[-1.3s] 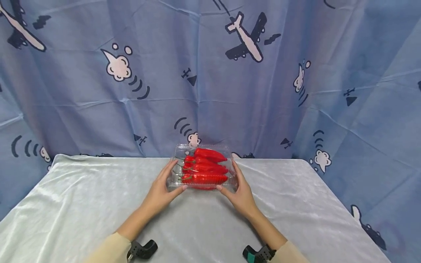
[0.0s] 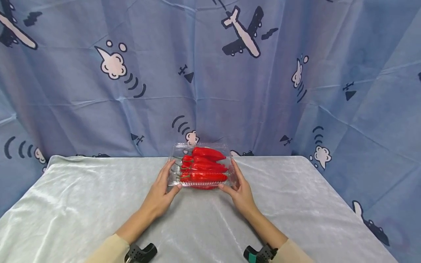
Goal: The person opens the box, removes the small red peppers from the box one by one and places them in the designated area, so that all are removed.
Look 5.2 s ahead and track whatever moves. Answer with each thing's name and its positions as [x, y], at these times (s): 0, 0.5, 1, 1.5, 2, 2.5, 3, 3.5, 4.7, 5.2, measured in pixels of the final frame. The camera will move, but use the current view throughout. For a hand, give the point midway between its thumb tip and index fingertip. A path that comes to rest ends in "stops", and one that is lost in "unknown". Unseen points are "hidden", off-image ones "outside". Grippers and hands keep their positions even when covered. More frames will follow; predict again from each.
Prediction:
left hand: [186, 171] [185, 170] [185, 170] [182, 169] [180, 168] [180, 167] [181, 167] [179, 167] stops

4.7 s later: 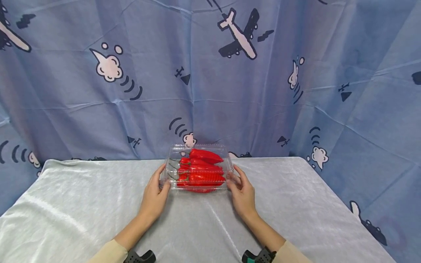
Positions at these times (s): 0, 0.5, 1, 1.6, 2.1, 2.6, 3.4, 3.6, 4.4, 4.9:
clear plastic clamshell box: [199, 174] [198, 174] [199, 176] [199, 177] [199, 178] [199, 178] [197, 183] [197, 186] [190, 195] [189, 195]
left hand: [174, 172] [174, 169] [173, 168] [172, 166] [172, 169] [174, 173] [173, 179] [172, 181] [163, 192] [162, 193]
right hand: [237, 173] [237, 171] [240, 171] [242, 168] [239, 170] [237, 173] [237, 178] [238, 181] [232, 191] [232, 191]

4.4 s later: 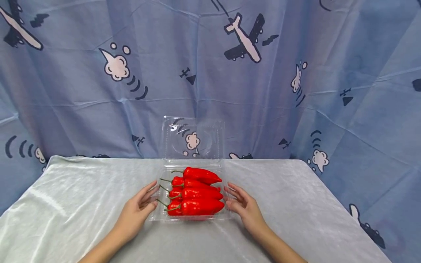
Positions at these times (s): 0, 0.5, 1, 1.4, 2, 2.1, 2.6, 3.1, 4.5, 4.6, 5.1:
left hand: [166, 190] [165, 191] [166, 190] [166, 187] [193, 189] [195, 192] [197, 200] [197, 205] [195, 198] [195, 197] [192, 192]

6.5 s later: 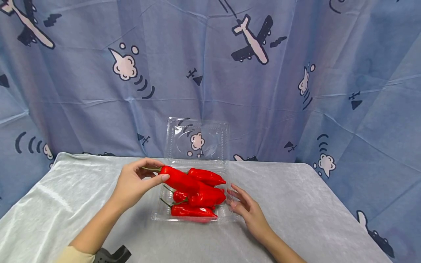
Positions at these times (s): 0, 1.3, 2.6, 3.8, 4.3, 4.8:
small red pepper: [180, 180] [143, 163] [156, 160] [151, 168] [154, 170] [154, 170]
left hand: [173, 172] [144, 149] [165, 144] [162, 154] stops

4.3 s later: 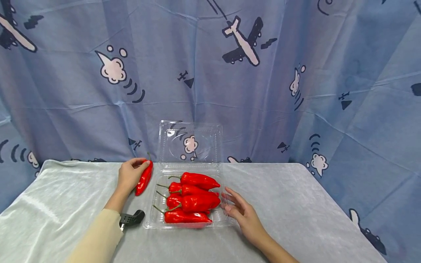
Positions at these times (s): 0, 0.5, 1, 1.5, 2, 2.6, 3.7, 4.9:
left hand: [155, 160] [155, 161] [155, 159] [157, 153] [167, 157] [183, 170] [199, 195] [199, 204]

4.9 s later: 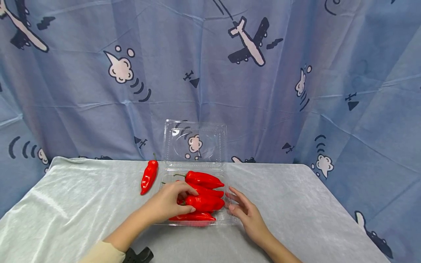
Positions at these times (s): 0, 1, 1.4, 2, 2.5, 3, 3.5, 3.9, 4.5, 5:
small red pepper: [205, 203] [192, 190] [180, 184] [163, 173] [142, 159] [127, 162] [133, 171] [129, 177] [124, 183] [123, 183]
left hand: [203, 203] [192, 184] [183, 175] [167, 163] [143, 148] [137, 148] [143, 155] [145, 160] [140, 171] [137, 175]

